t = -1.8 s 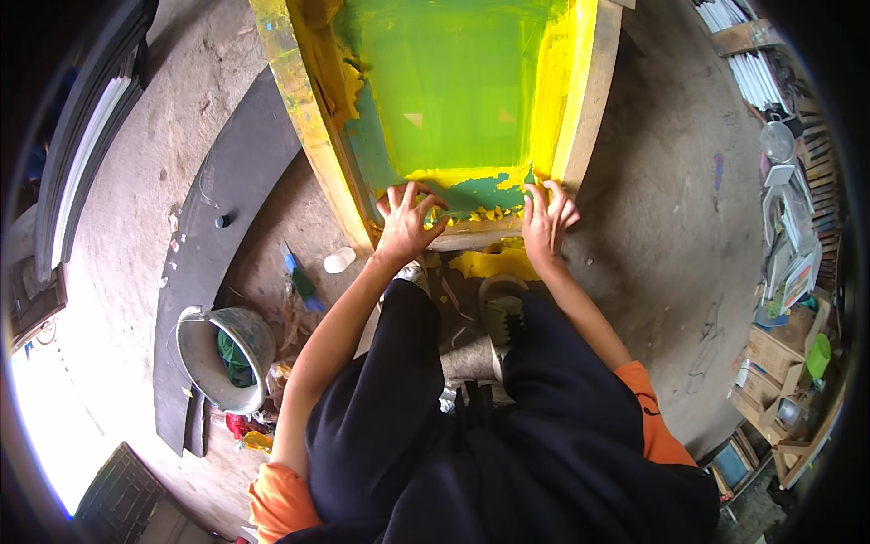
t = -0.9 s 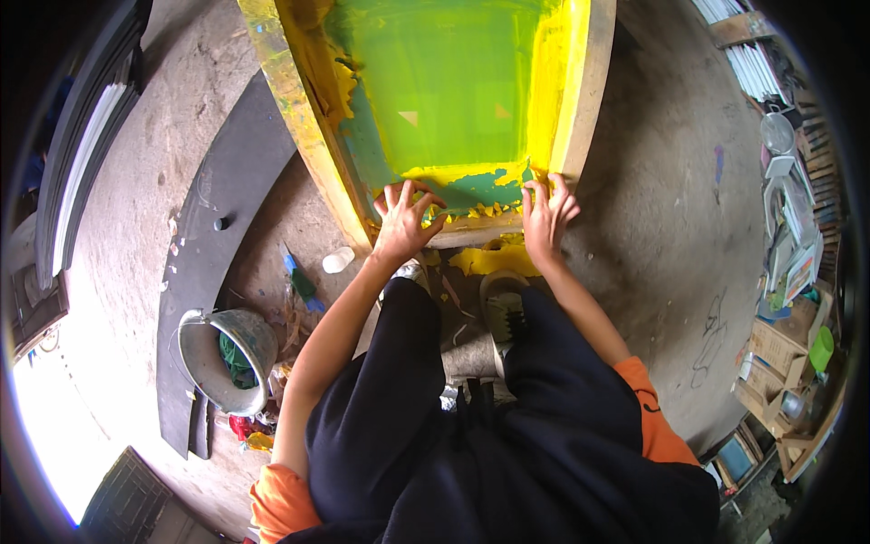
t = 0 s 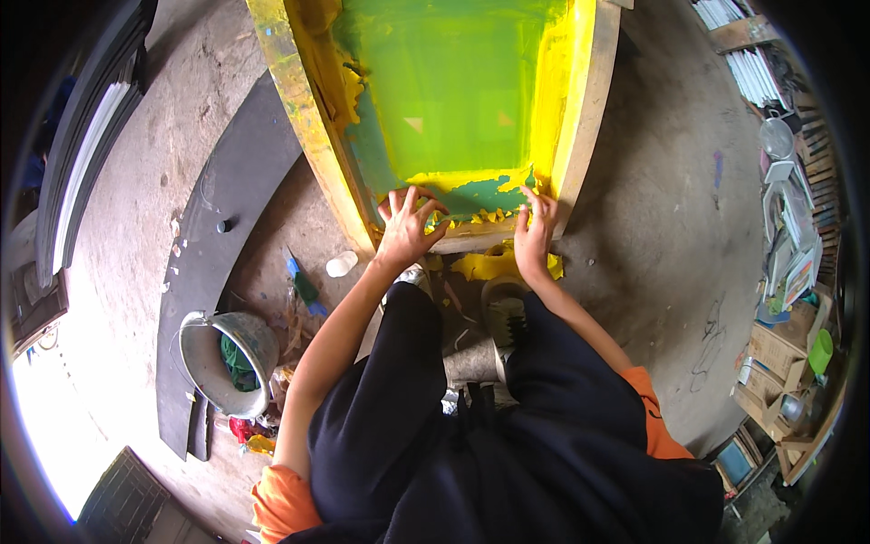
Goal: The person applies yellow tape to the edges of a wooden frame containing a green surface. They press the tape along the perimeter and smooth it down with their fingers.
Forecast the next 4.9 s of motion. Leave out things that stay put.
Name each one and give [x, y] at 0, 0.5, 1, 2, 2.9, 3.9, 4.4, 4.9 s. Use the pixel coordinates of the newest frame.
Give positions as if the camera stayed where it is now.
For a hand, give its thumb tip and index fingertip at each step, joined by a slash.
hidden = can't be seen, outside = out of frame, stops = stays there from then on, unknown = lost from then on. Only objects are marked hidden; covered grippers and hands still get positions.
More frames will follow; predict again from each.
right hand: [524, 209]/[524, 191] [510, 200]/[510, 188] [507, 203]/[513, 194] [512, 183]/[515, 194] [513, 205]/[514, 193] [526, 188]/[516, 188] [507, 194]/[506, 194] [521, 195]/[519, 197]

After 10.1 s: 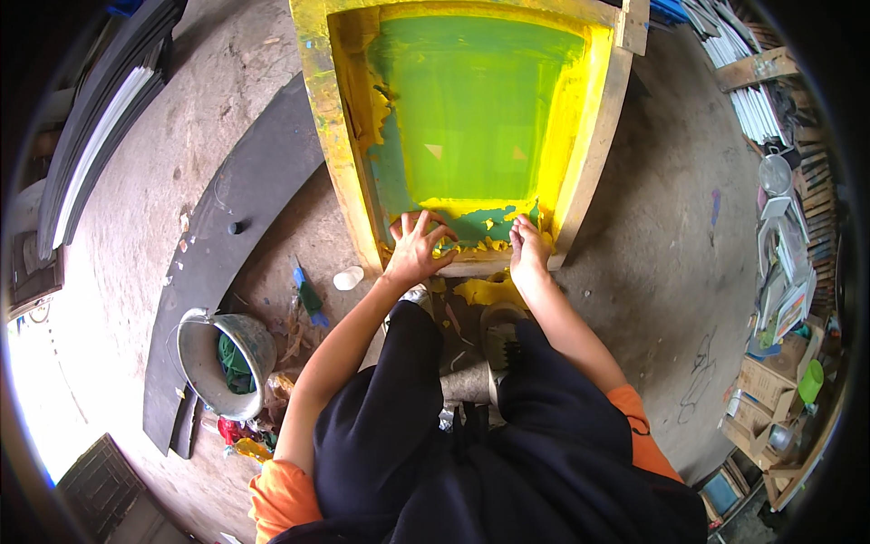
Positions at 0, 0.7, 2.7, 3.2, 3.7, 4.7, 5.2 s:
left hand: [453, 253]/[451, 239] [452, 254]/[450, 240] [448, 263]/[450, 245] [449, 258]/[451, 243] [453, 260]/[452, 243] [491, 210]/[480, 204] [466, 235]/[450, 233]

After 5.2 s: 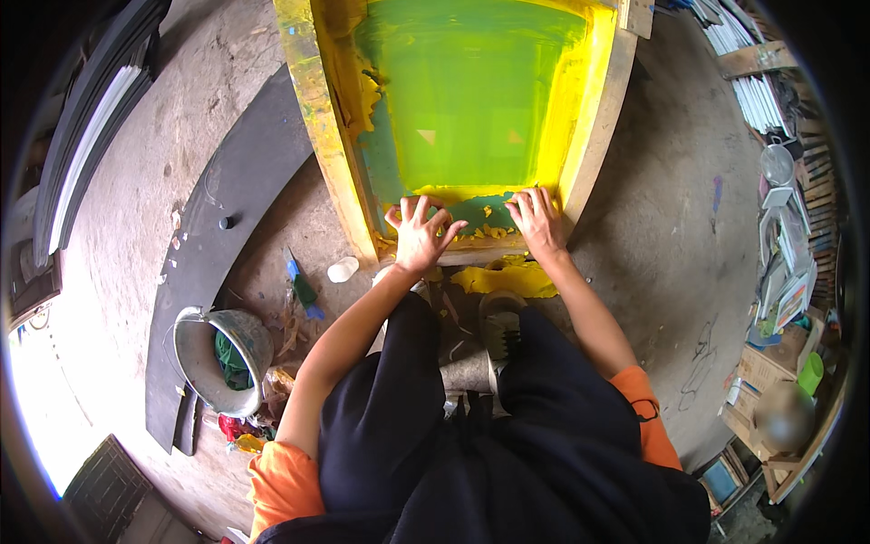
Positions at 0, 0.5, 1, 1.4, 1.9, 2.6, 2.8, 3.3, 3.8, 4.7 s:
left hand: [463, 223]/[446, 221] [455, 218]/[437, 217] [455, 217]/[438, 216] [461, 223]/[445, 219] [482, 215]/[470, 207] [472, 227]/[462, 224] [468, 229]/[457, 223] [463, 234]/[450, 229] [469, 226]/[460, 216] [467, 230]/[458, 221]

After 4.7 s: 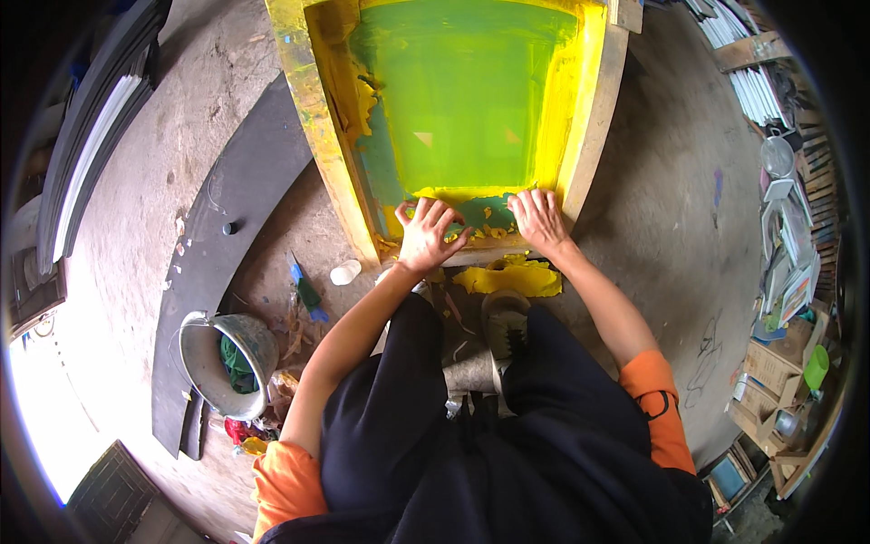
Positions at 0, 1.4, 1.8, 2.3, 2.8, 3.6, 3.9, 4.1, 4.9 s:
left hand: [466, 230]/[458, 222] [465, 221]/[455, 213] [472, 217]/[463, 207] [481, 206]/[474, 190] [491, 202]/[499, 173] [529, 206]/[553, 145] [528, 205]/[551, 144] [528, 199]/[551, 147] [540, 187]/[524, 198]
right hand: [517, 210]/[515, 200] [524, 209]/[516, 196] [536, 211]/[527, 198] [541, 198]/[553, 190] [536, 198]/[554, 185] [548, 198]/[551, 195] [550, 203]/[554, 200] [552, 201]/[556, 200] [550, 194]/[577, 182]

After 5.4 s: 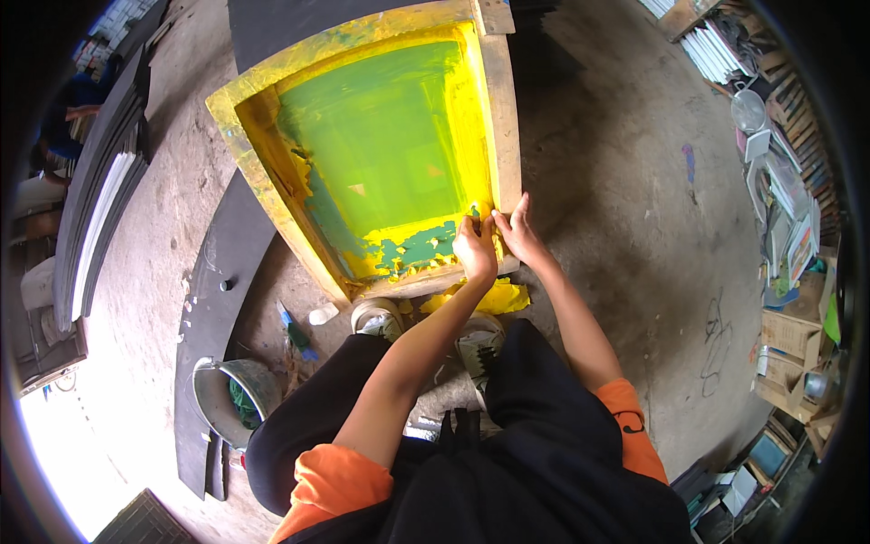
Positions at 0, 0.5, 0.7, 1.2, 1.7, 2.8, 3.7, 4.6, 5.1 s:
yellow tape strip: [478, 212] [477, 205] [485, 201] [475, 202] [477, 195] [475, 194] [463, 168] [462, 161] [460, 152]
left hand: [488, 218]/[479, 226] [483, 208]/[475, 217] [475, 192]/[486, 202] [467, 207]/[467, 218] [463, 230]/[457, 232] [466, 197]/[466, 196] [448, 168]/[444, 173] [455, 153]/[457, 164] [455, 158]/[461, 166]
right hand: [493, 213]/[525, 195] [491, 209]/[526, 191] [491, 203]/[532, 185] [490, 202]/[526, 182] [490, 201]/[527, 178] [489, 204]/[525, 180] [488, 202]/[519, 181] [489, 172]/[520, 147] [491, 173]/[519, 147]

